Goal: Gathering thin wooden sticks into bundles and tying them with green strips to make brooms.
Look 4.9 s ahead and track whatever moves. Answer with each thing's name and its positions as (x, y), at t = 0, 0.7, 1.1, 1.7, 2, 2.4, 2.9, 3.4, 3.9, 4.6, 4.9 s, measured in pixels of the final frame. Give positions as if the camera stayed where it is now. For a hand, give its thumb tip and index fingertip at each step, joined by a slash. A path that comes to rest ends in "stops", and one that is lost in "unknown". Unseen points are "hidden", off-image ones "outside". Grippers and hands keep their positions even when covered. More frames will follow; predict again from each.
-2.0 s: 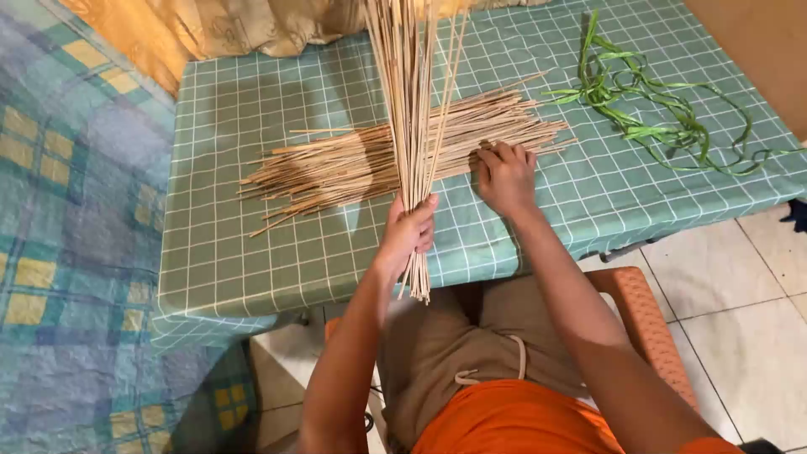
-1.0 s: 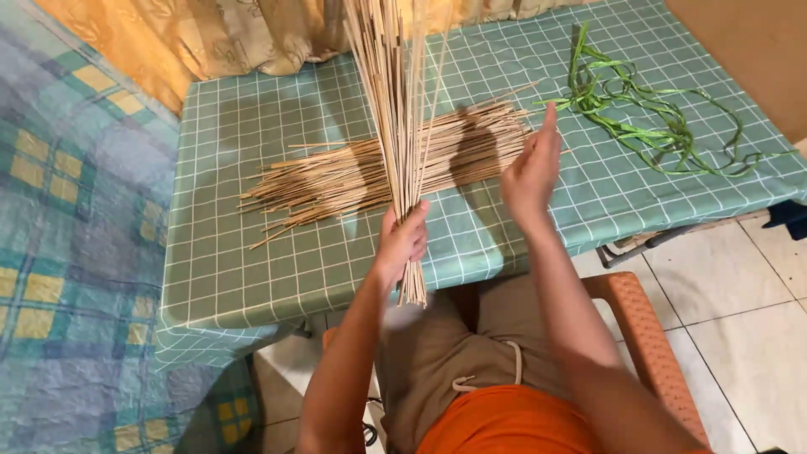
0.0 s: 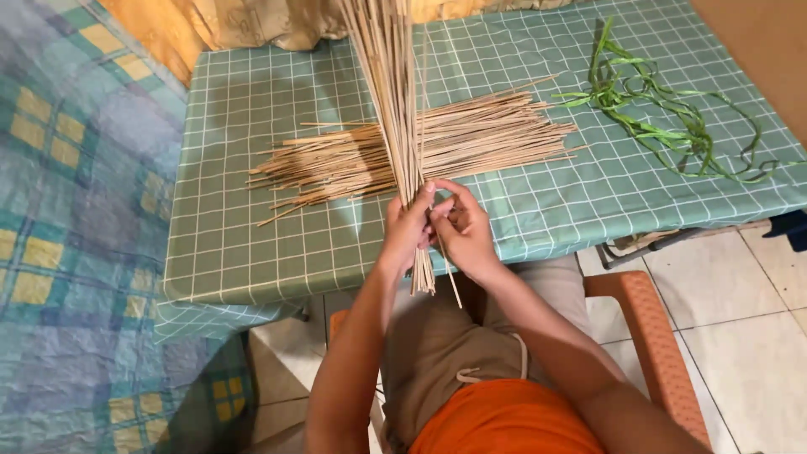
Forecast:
fanned bundle of thin wooden sticks: (397, 129) (400, 122) (376, 114) (361, 116) (362, 117) (363, 113) (387, 115) (401, 111) (405, 109) (402, 114) (403, 116)
single thin wooden stick: (424, 170) (422, 161) (400, 153) (387, 151) hidden hidden hidden hidden hidden hidden hidden
single thin wooden stick: hidden hidden hidden hidden hidden hidden hidden hidden (519, 66) (456, 170) (421, 173)
left hand: (432, 183)/(433, 203) (429, 181)/(430, 200) (407, 176)/(413, 197) (400, 169)/(408, 195) (398, 168)/(406, 190) (404, 170)/(408, 189) (421, 177)/(414, 202) (434, 183)/(417, 205) (441, 185)/(423, 205) (428, 176)/(426, 207) (436, 181)/(429, 200)
right hand: (434, 215)/(435, 180) (427, 221)/(429, 192) (417, 269)/(415, 190) (444, 308)/(408, 211) (429, 292)/(412, 217) (423, 289)/(411, 236) (468, 175)/(465, 166) (489, 132)/(476, 121) (534, 160)/(530, 148) (459, 210)/(456, 195) (425, 231)/(425, 222)

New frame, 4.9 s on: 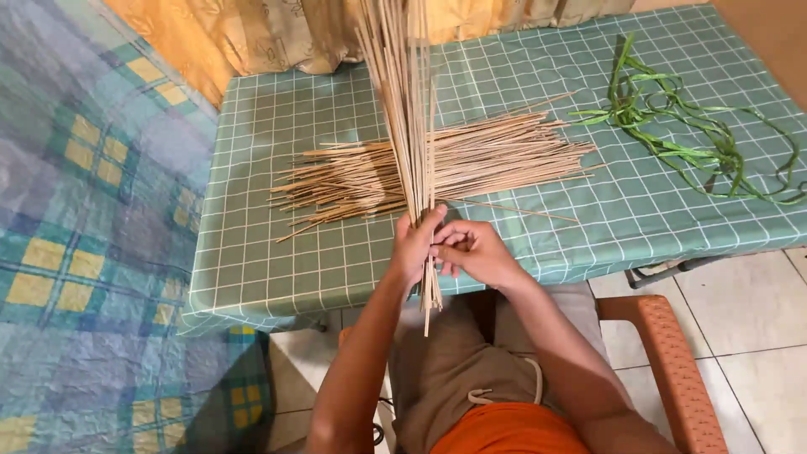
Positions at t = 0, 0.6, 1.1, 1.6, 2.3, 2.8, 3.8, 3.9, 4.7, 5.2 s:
fanned bundle of thin wooden sticks: (412, 141) (363, 141) (337, 152) (330, 173) (333, 163) (407, 131) (411, 141) (403, 142) (341, 150) (335, 165)
single thin wooden stick: (517, 211) (517, 211) (517, 211) (517, 211) (517, 211) (491, 184) (437, 245) (430, 253) (414, 242) hidden
left hand: (444, 204)/(438, 222) (411, 195)/(414, 204) (395, 190)/(404, 208) (381, 192)/(393, 210) (389, 189)/(393, 211) (442, 205)/(432, 231) (446, 204)/(439, 228) (437, 200)/(435, 223) (402, 191)/(408, 209) (389, 192)/(398, 211)
right hand: (434, 252)/(434, 243) (452, 350)/(456, 312) (448, 316)/(452, 299) (458, 301)/(471, 279) (501, 219)/(490, 204) (554, 214)/(542, 205) (467, 224)/(462, 225) (468, 262)/(463, 241) (469, 315)/(464, 280) (458, 286)/(466, 280)

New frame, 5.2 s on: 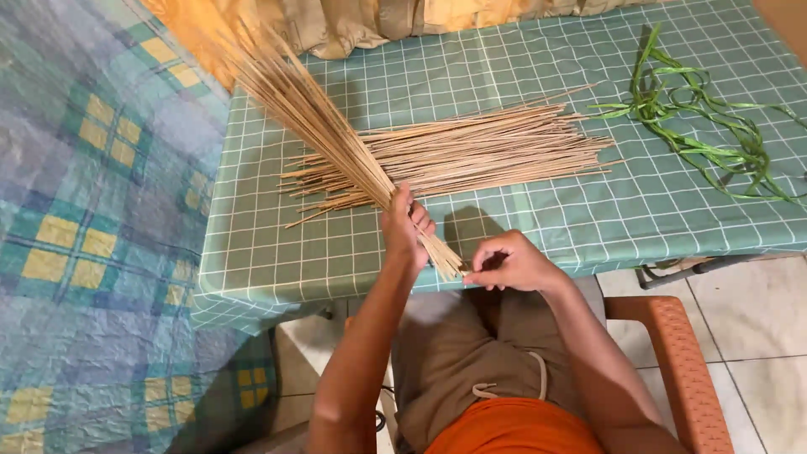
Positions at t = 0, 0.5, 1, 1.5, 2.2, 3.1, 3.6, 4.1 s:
fanned bundle of thin wooden sticks: (348, 154) (300, 165) (329, 171) (327, 149) (332, 150) (209, 238) (192, 262) (174, 286)
tangle of green strips: (704, 124) (704, 124) (704, 124) (704, 124) (704, 124) (704, 124) (704, 124) (594, 96)
left hand: (402, 183)/(411, 203) (373, 181)/(390, 204) (375, 183)/(396, 205) (384, 183)/(404, 206) (390, 183)/(404, 206) (280, 279)/(288, 290) unknown
right hand: (469, 281)/(476, 276) (471, 252)/(478, 249) (480, 275)/(477, 256) (474, 272)/(479, 261) (469, 277)/(475, 256) (791, 23)/(725, 67) (695, 53)/(700, 74) outside/(721, 16)

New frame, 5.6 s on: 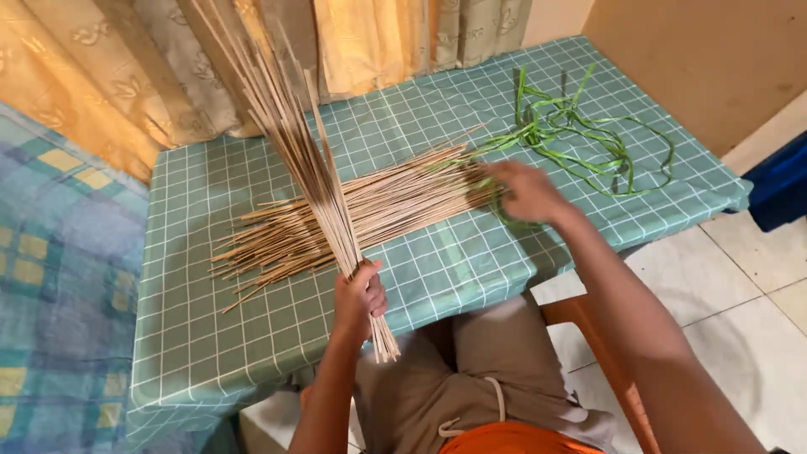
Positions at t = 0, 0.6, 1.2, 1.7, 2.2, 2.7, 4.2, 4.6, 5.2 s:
fanned bundle of thin wooden sticks: (318, 187) (302, 191) (345, 189) (333, 196) (303, 197) (331, 194) (332, 205) (307, 212) (239, 242)
left hand: (382, 260)/(374, 282) (372, 260)/(361, 277) (375, 261)/(366, 279) (367, 259)/(361, 276) (361, 264)/(355, 275) (379, 260)/(383, 263) (386, 283)/(378, 274) (381, 264)/(364, 273) (320, 256)/(342, 282)
right hand: (510, 201)/(482, 170) (514, 166)/(486, 152) (419, 216)/(407, 211) (434, 198)/(425, 185) (424, 159)/(419, 159) (383, 222)/(372, 202) (477, 172)/(483, 157) (455, 188)/(453, 164) (372, 369)/(343, 296)

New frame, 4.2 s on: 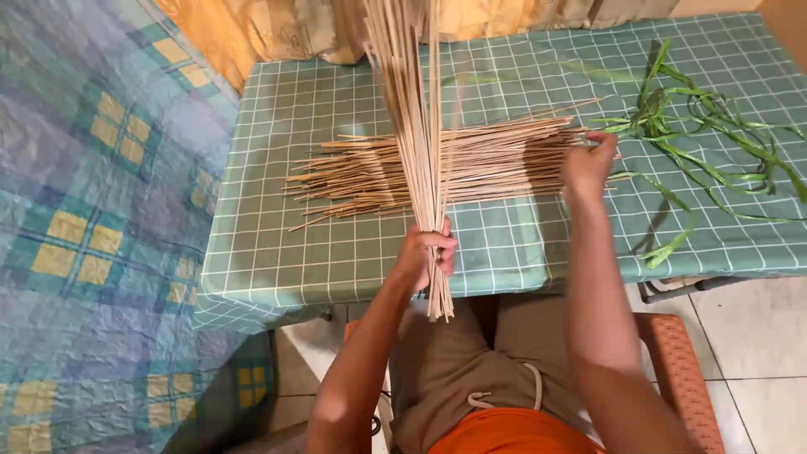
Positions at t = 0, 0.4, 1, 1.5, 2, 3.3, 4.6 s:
fanned bundle of thin wooden sticks: (420, 151) (395, 152) (325, 167) (317, 182) (325, 186) (370, 168) (388, 166)
left hand: (455, 245)/(448, 234) (456, 224)/(436, 229) (396, 200)/(411, 232) (443, 214)/(438, 245) (446, 229)/(456, 235) (444, 239)/(452, 234) (457, 231)/(457, 225)
right hand: (577, 152)/(590, 136) (549, 164)/(555, 137) (426, 325)/(413, 246) (465, 266)/(469, 258) (457, 274)/(459, 247) (513, 188)/(509, 187) (446, 222)/(453, 207)

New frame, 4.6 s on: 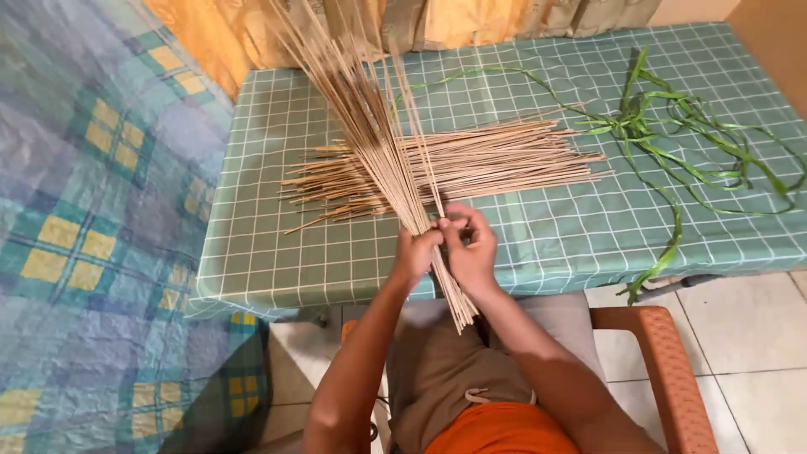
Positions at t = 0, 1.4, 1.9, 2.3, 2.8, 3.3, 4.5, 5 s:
fanned bundle of thin wooden sticks: (385, 166) (319, 201) (326, 221) (310, 232) (307, 229) (311, 235) (339, 176) (333, 213)
long green tying strip: (523, 71) (523, 71) (523, 71) (523, 71) (555, 87) (602, 91) (470, 216) (480, 217)
left hand: (453, 229)/(453, 224) (443, 218)/(455, 234) (442, 225)/(456, 223) (422, 219)/(436, 219) (418, 220)/(430, 220) (422, 220)/(439, 221) (429, 154)/(454, 149) (435, 172)/(457, 167)
right hand: (442, 220)/(449, 205) (455, 261)/(470, 258) (468, 257)/(473, 242) (596, 143)/(605, 139) (643, 134)/(644, 139) (629, 53)/(681, 30) (491, 231)/(482, 192) (480, 225)/(474, 212)

